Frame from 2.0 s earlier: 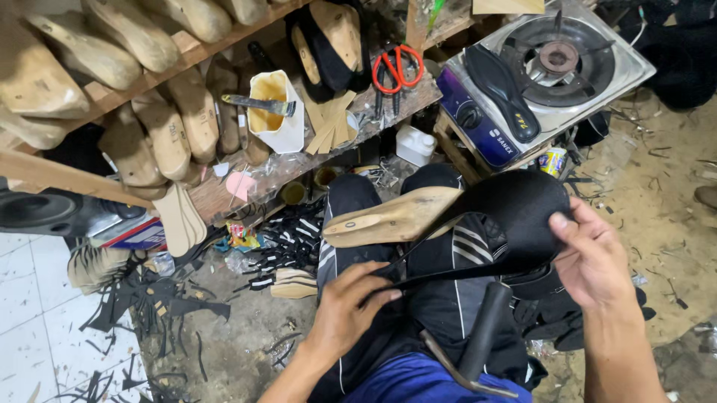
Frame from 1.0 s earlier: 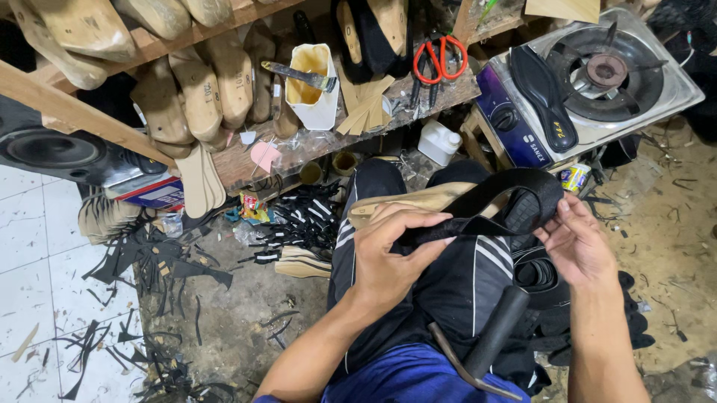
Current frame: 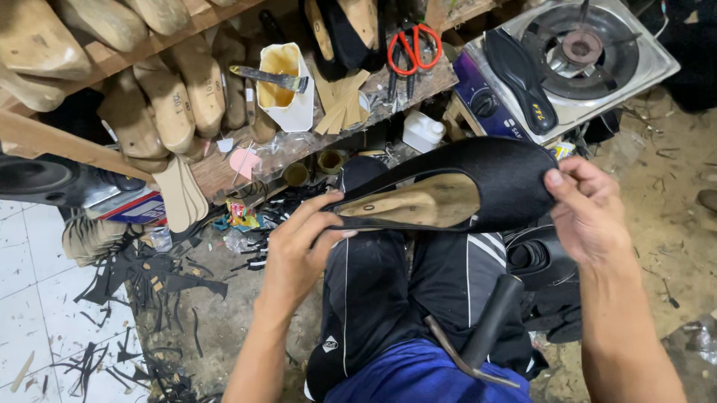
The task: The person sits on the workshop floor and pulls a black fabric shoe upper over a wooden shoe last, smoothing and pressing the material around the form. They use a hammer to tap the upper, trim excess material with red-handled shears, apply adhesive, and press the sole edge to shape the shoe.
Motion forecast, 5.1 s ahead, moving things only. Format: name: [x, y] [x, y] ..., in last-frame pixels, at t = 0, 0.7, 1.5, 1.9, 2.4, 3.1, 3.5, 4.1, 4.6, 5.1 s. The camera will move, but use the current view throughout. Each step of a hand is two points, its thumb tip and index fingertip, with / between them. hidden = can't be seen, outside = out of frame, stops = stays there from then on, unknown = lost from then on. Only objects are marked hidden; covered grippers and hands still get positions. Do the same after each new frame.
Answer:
black fabric shoe upper: [459, 179] [424, 202] [420, 206] [436, 221] [443, 215] [443, 218] [434, 219] [403, 220] [372, 173] [348, 178]
wooden shoe last: [409, 205] [402, 205] [405, 205] [428, 217] [442, 221] [441, 221] [425, 219] [394, 201] [355, 172] [329, 174]
left hand: [343, 230]/[336, 221] [342, 225]/[336, 207] [347, 228]/[342, 201] [373, 240]/[369, 207] [389, 254]/[384, 218] [392, 254]/[383, 220] [373, 248]/[364, 215] [472, 235]/[488, 196] [350, 157]/[332, 128] [322, 171]/[304, 144]
right hand: [550, 177]/[554, 170] [495, 186]/[501, 191] [502, 189]/[502, 192] [522, 205]/[518, 206] [525, 205]/[523, 207] [522, 204]/[522, 206] [517, 204]/[517, 209] [515, 214]/[505, 216] [422, 96]/[418, 96] [400, 72]/[417, 44]

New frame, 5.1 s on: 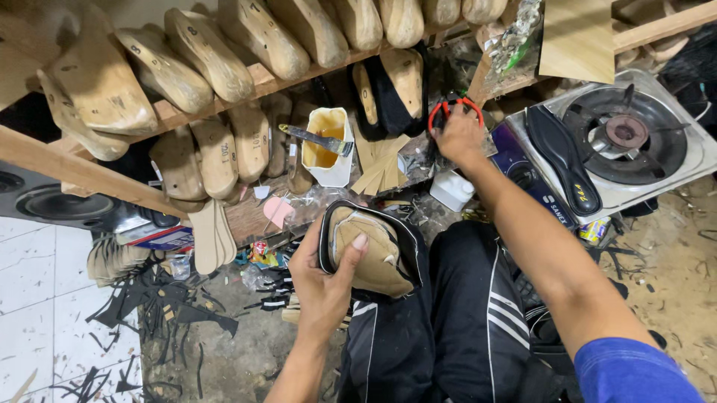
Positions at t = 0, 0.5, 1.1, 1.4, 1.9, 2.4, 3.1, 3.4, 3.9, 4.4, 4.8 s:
black fabric shoe upper: [387, 249] [382, 254] [397, 247] [395, 243] [400, 236] [415, 231] [428, 255] [426, 261] [441, 268] [408, 240] [416, 245]
wooden shoe last: [373, 252] [366, 258] [380, 250] [381, 248] [387, 243] [404, 235] [425, 254] [431, 268] [446, 278] [405, 262] [413, 267]
red-handled shears: [455, 110] [530, 167] [593, 150] stops
black metal lasting pincers: [435, 140] [435, 140] [435, 140] [437, 130] [505, 130] [544, 323] [525, 331] [521, 321] [505, 303] [426, 256] [444, 271]
left hand: [361, 240]/[345, 210] [358, 246]/[344, 218] [371, 237]/[354, 206] [375, 236]/[362, 205] [388, 229]/[372, 191] [402, 213]/[387, 169] [433, 247]/[427, 205] [441, 269]/[443, 228] [449, 274]/[457, 235] [403, 240]/[406, 202] [410, 250]/[415, 213]
right hand: [436, 132]/[455, 108] [530, 184]/[544, 162] [525, 138]/[524, 131] [439, 131]/[461, 113] [501, 145]/[499, 129] [520, 310]/[520, 303] [506, 320]/[481, 304] [512, 317]/[488, 302] [499, 320]/[505, 280] [423, 272]/[434, 257] [449, 296]/[450, 273]

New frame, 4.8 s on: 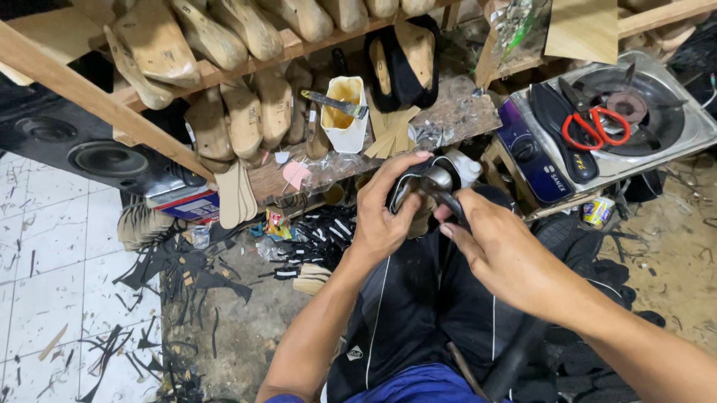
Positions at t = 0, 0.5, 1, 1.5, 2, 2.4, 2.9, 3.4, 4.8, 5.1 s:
black fabric shoe upper: [421, 188] [418, 185] [420, 195] [448, 256] [450, 275] [449, 274] [446, 274] [446, 255] [436, 222] [424, 212]
wooden shoe last: [418, 207] [413, 204] [411, 210] [435, 259] [440, 276] [440, 276] [437, 276] [437, 257] [433, 197] [431, 216]
black metal lasting pincers: [444, 196] [431, 195] [433, 209] [515, 249] [484, 226] [491, 235] [451, 381] stops
left hand: [416, 195]/[422, 157] [415, 189]/[413, 148] [415, 181]/[431, 161] [441, 206]/[439, 162] [451, 239]/[454, 209] [449, 240]/[451, 206] [445, 248]/[440, 220] [435, 226]/[429, 200] [411, 194]/[422, 188] [397, 201]/[414, 191]
right hand: [449, 231]/[451, 211] [430, 228]/[446, 215] [436, 238]/[447, 228] [503, 270]/[500, 261] [491, 250]/[492, 248] [486, 249]/[492, 250] [462, 343]/[464, 338] [507, 259]/[521, 248] [485, 258]/[476, 227] [454, 271]/[481, 235]

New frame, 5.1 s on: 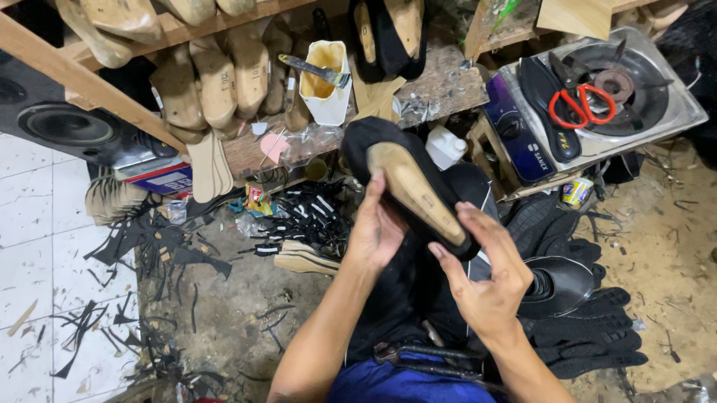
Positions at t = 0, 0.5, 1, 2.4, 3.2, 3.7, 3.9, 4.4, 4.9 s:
black fabric shoe upper: [406, 188] [393, 188] [394, 180] [406, 180] [415, 206] [424, 217] [425, 214] [441, 257] [432, 225]
wooden shoe last: [412, 193] [402, 194] [401, 189] [410, 184] [409, 189] [415, 201] [416, 204] [432, 238] [426, 198]
left hand: [378, 176]/[397, 167] [367, 171]/[385, 160] [370, 157]/[390, 149] [383, 148]/[407, 147] [383, 158]/[410, 168] [390, 173]/[421, 184] [390, 176]/[426, 188] [415, 198]/[449, 214] [381, 213]/[392, 201]
right hand: [433, 248]/[461, 212] [436, 263]/[448, 221] [440, 263]/[443, 225] [428, 257]/[443, 213] [467, 240]/[462, 219] [478, 237]/[475, 229] [480, 244]/[475, 233] [459, 284]/[452, 250] [455, 208]/[462, 206]

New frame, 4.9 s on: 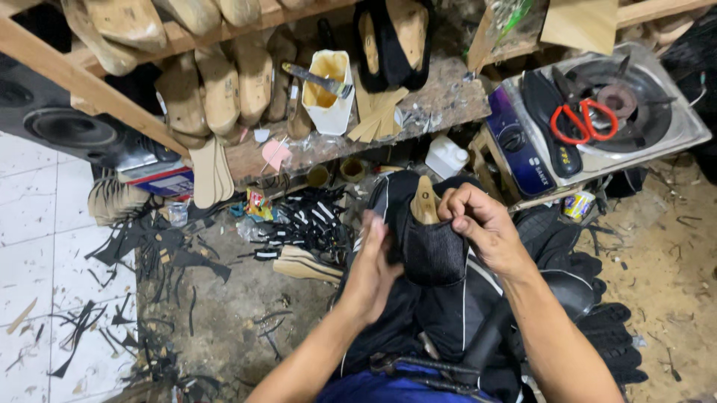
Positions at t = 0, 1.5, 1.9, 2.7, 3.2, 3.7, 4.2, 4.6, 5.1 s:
black fabric shoe upper: [431, 237] [440, 204] [443, 234] [413, 187] [430, 310] [432, 316] stops
wooden shoe last: [426, 210] [440, 206] [434, 206] [415, 204] [430, 339] [431, 349] [431, 353] [428, 353] [438, 345]
left hand: [380, 224]/[392, 211] [446, 244]/[432, 173] [398, 209]/[435, 212] [399, 195]/[399, 167] [416, 337]/[401, 257] [394, 271]/[394, 281] [395, 269]/[388, 285] [403, 279]/[403, 280] [404, 270]/[437, 265]
right hand: [454, 222]/[461, 220] [435, 240]/[468, 198] [447, 277]/[478, 243] [439, 294]/[455, 251] [471, 268]/[469, 264] [478, 280]/[485, 284] [479, 281]/[480, 281] [470, 279]/[462, 275] [462, 265]/[453, 265]

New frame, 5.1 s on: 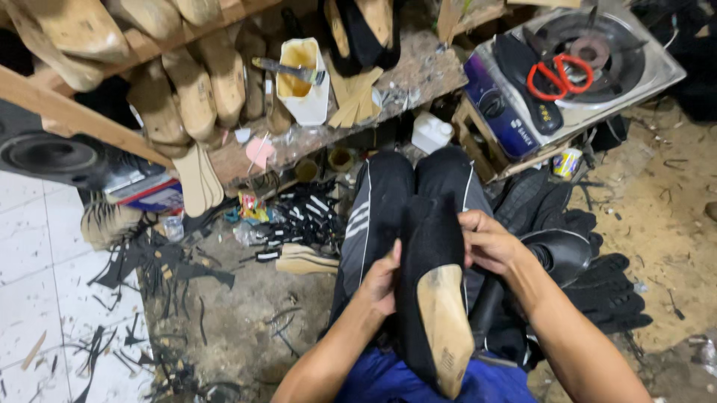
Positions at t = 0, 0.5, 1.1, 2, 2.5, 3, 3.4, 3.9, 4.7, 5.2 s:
black fabric shoe upper: [432, 291] [419, 156] [419, 165] [422, 163] [423, 160] [430, 137] [389, 170] [396, 188] [406, 168] [410, 171]
wooden shoe last: [443, 316] [423, 154] [425, 170] [420, 173] [432, 167] [442, 132] [390, 183] [395, 163] [410, 176] [414, 180]
black metal lasting pincers: [442, 348] [409, 341] [469, 196] [454, 177] [471, 171] [477, 177] [429, 218] [403, 230] [382, 211] [403, 212]
left hand: [400, 247]/[433, 239] [452, 168]/[435, 162] [434, 166]/[431, 132] [438, 160]/[444, 141] [440, 169]/[447, 134] [435, 138]/[424, 99] [360, 195]/[338, 176] [364, 217]/[356, 192] [372, 188]/[368, 166] [374, 212]/[369, 168]
right hand: [456, 236]/[448, 237] [409, 342]/[406, 318] [458, 211]/[460, 202] [447, 197]/[458, 186] [465, 186]/[475, 179] [471, 177]/[463, 184] [422, 227]/[425, 225] [399, 246]/[408, 239] [396, 235]/[396, 217] [405, 231]/[411, 220]

